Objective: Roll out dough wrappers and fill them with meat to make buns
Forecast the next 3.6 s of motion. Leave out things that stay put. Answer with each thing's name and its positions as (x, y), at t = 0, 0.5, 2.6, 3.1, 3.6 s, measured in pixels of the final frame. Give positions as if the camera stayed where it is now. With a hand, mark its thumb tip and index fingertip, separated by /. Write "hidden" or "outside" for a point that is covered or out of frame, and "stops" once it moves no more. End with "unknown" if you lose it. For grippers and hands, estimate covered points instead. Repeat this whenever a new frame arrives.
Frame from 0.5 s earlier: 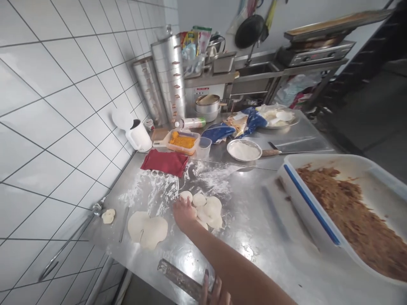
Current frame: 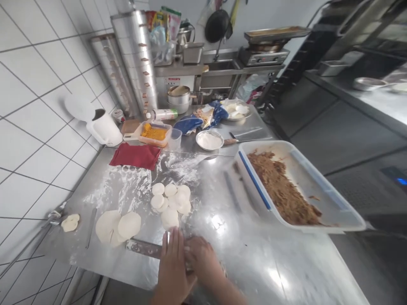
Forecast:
dark rolling pin: (167, 253) (175, 292) (164, 268) (168, 255) (178, 278)
round dough wrapper: hidden hidden (165, 184) (178, 219) (198, 273)
left hand: (193, 278)/(183, 249) (203, 295)/(204, 275) (188, 272)/(193, 268) (198, 282)/(189, 253) (210, 300)/(206, 273)

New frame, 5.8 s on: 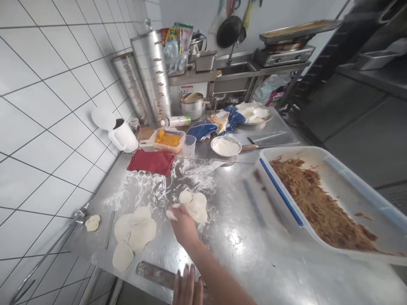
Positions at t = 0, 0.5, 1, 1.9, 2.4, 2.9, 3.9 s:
dark rolling pin: hidden (186, 304) (211, 293) (211, 301) (199, 295) (187, 290) (212, 302)
round dough wrapper: (172, 213) (219, 297) (225, 297) (235, 297) (147, 235) stops
round dough wrapper: hidden hidden hidden hidden (194, 207) (219, 280) hidden
right hand: (177, 224)/(173, 215) (231, 280)/(222, 282) (244, 294)/(232, 285) outside (193, 218)/(186, 207) (225, 268)/(215, 262) unknown

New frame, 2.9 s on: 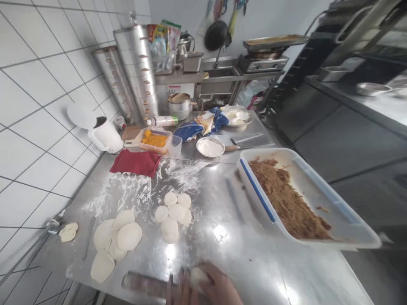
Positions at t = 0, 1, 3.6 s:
dark rolling pin: (167, 290) (190, 299) (186, 293)
round dough wrapper: (198, 276) hidden (137, 237)
left hand: (202, 287)/(198, 263) outside/(223, 292) (218, 303)/(219, 277)

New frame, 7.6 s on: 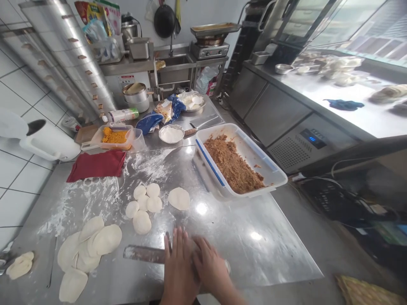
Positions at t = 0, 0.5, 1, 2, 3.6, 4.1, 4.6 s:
dark rolling pin: (175, 258) (162, 276) (148, 278) (163, 280) hidden (162, 255) (163, 272)
round dough wrapper: hidden (186, 198) (183, 186) stops
round dough wrapper: hidden (140, 222) (164, 257) (185, 258) (183, 203) stops
round dough wrapper: hidden hidden hidden hidden (172, 266) (183, 246) (185, 248)
left hand: (200, 272)/(188, 243) (178, 274)/(178, 263) (176, 268)/(169, 253) (194, 277)/(189, 257) unknown
right hand: (200, 256)/(192, 246) (181, 209)/(182, 202) (171, 252)/(160, 245) (192, 246)/(187, 254) (172, 246)/(167, 246) (186, 251)/(181, 250) unknown

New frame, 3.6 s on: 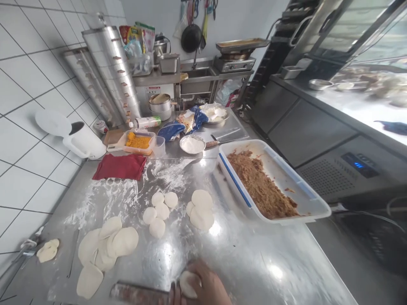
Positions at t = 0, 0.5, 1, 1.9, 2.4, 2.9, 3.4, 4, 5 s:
dark rolling pin: hidden (180, 270) (181, 289) (175, 286) (172, 284) (179, 289) (183, 293) (188, 274) hidden
round dough wrapper: (189, 284) (200, 264) (202, 267) (205, 273) (201, 213) stops
round dough wrapper: (157, 228) (157, 228) (157, 228) (157, 228) (157, 225) (194, 275) (200, 282) (205, 271) (213, 252)
right hand: (192, 262)/(185, 261) (207, 271)/(200, 268) unknown

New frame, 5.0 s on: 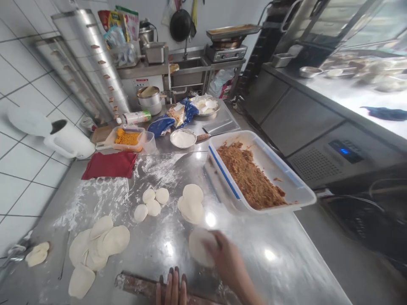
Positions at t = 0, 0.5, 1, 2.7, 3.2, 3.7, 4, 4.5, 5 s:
dark rolling pin: hidden hidden (164, 282) hidden (168, 272) (158, 273) (163, 289) (174, 261) (169, 299)
round dough wrapper: (202, 247) (200, 216) (200, 216) (200, 216) hidden hidden hidden hidden hidden
round dough wrapper: (141, 213) (140, 213) (182, 270) (199, 267) (198, 215) stops
round dough wrapper: (153, 208) (153, 208) (153, 208) (153, 208) (153, 205) (180, 259) (187, 269) (190, 270) (192, 271)
right hand: (208, 241)/(206, 240) (142, 220)/(137, 210) (190, 272)/(180, 268) (206, 260)/(203, 258) (148, 203)/(150, 198) (181, 252)/(175, 250) (194, 260)/(187, 257) (198, 260)/(190, 258) (200, 258)/(194, 263)

